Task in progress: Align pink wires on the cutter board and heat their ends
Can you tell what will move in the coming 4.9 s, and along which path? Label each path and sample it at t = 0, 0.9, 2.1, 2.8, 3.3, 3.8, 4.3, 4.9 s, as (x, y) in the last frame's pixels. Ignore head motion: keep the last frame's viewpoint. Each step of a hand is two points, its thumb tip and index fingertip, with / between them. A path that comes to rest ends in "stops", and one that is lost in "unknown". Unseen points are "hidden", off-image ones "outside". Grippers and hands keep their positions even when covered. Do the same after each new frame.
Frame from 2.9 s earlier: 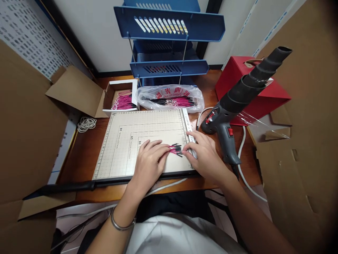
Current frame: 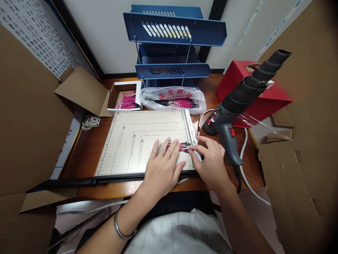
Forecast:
left hand: (184, 161)/(181, 144) (187, 164)/(184, 146) (193, 163)/(185, 143) (188, 156)/(185, 137) (192, 162)/(188, 144) (195, 163)/(191, 144) (189, 162)/(184, 143) (191, 164)/(185, 145)
right hand: (192, 150)/(189, 150) (190, 150)/(186, 149) (196, 145)/(192, 142) (195, 153)/(192, 144) (194, 148)/(192, 139) (201, 144)/(198, 136) (190, 143)/(188, 144) (191, 145)/(189, 146)

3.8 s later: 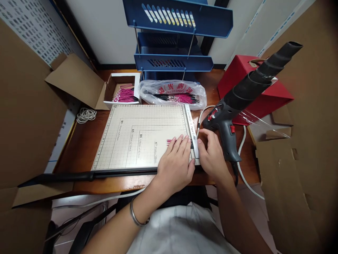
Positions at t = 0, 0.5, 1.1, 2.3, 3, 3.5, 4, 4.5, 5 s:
left hand: (194, 159)/(191, 140) (188, 158)/(183, 139) (190, 160)/(184, 141) (191, 160)/(185, 141) (191, 163)/(185, 144) stops
right hand: (201, 141)/(197, 132) (189, 139)/(187, 140) (191, 141)/(188, 142) (192, 144)/(188, 143) (191, 144)/(188, 143) (192, 141)/(189, 140) (188, 140)/(191, 139) (189, 149)/(190, 136) (189, 164)/(188, 150)

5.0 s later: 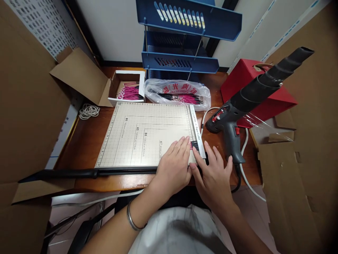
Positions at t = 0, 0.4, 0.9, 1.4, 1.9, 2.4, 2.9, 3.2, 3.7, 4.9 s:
bunch of pink wires with black tips: (190, 145) (190, 145) (190, 145) (186, 145) (182, 145) (178, 145) stops
left hand: (193, 163)/(191, 143) (195, 163)/(191, 143) (196, 163)/(191, 142) (192, 164)/(192, 144) (192, 164)/(192, 144) (169, 152)/(169, 138) (176, 147)/(177, 145) (174, 147)/(176, 146) (173, 156)/(172, 142) (171, 162)/(170, 147)
right hand: (193, 163)/(192, 149) (194, 156)/(194, 144) (196, 143)/(195, 143) (179, 155)/(185, 138) (176, 160)/(182, 137) (173, 162)/(182, 139) (175, 160)/(179, 141) stops

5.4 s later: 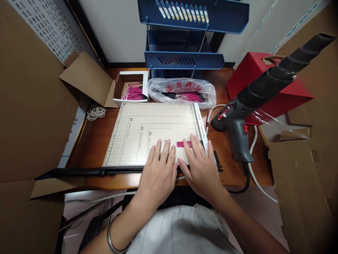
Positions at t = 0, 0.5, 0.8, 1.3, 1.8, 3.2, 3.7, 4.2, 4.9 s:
bunch of pink wires with black tips: (181, 144) (181, 144) (180, 144) (181, 144) hidden hidden hidden (193, 144) (193, 144)
left hand: (176, 163)/(175, 147) (176, 162)/(175, 146) (176, 160)/(176, 145) (179, 156)/(178, 140) (194, 154)/(195, 141) (211, 169)/(195, 137) (213, 172)/(194, 138) (210, 168)/(196, 139) (200, 159)/(195, 139)

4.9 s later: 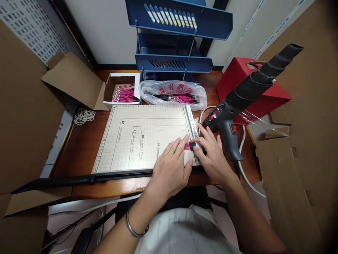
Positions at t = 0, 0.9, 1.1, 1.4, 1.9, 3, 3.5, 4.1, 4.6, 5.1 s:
left hand: (194, 161)/(188, 141) (192, 160)/(189, 142) (192, 160)/(188, 142) (192, 160)/(189, 141) (193, 160)/(189, 141) (193, 159)/(188, 141) (193, 159)/(188, 141) (191, 154)/(188, 140) (187, 143)/(185, 147) (187, 143)/(184, 147)
right hand: (194, 147)/(189, 146) (195, 151)/(190, 142) (193, 145)/(190, 143) (195, 143)/(192, 135) (193, 144)/(195, 131) (192, 144)/(190, 142) (195, 140)/(195, 133) (202, 148)/(200, 144) (204, 155)/(203, 150) (200, 155)/(200, 149)

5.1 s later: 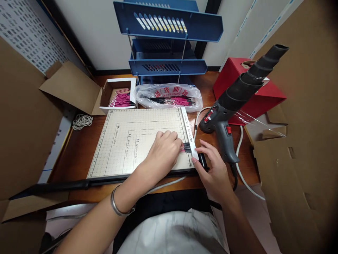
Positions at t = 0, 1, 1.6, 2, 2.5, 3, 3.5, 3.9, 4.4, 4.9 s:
bunch of pink wires with black tips: (182, 148) (182, 147) (182, 147) (175, 149) (172, 149) (169, 149) (169, 150) (169, 149) (177, 147) hidden
left hand: (181, 145)/(179, 150) (182, 149)/(180, 153) (181, 153)/(180, 151) (171, 153)/(169, 139) (171, 169)/(167, 150) (162, 169)/(164, 152) (169, 168)/(170, 153) (172, 166)/(171, 151) (190, 168)/(179, 144) (191, 167)/(180, 142)
right hand: (195, 158)/(194, 151) (189, 149)/(192, 140) (193, 151)/(193, 140) (189, 146)/(185, 142) (180, 160)/(176, 145) (173, 162)/(172, 143) stops

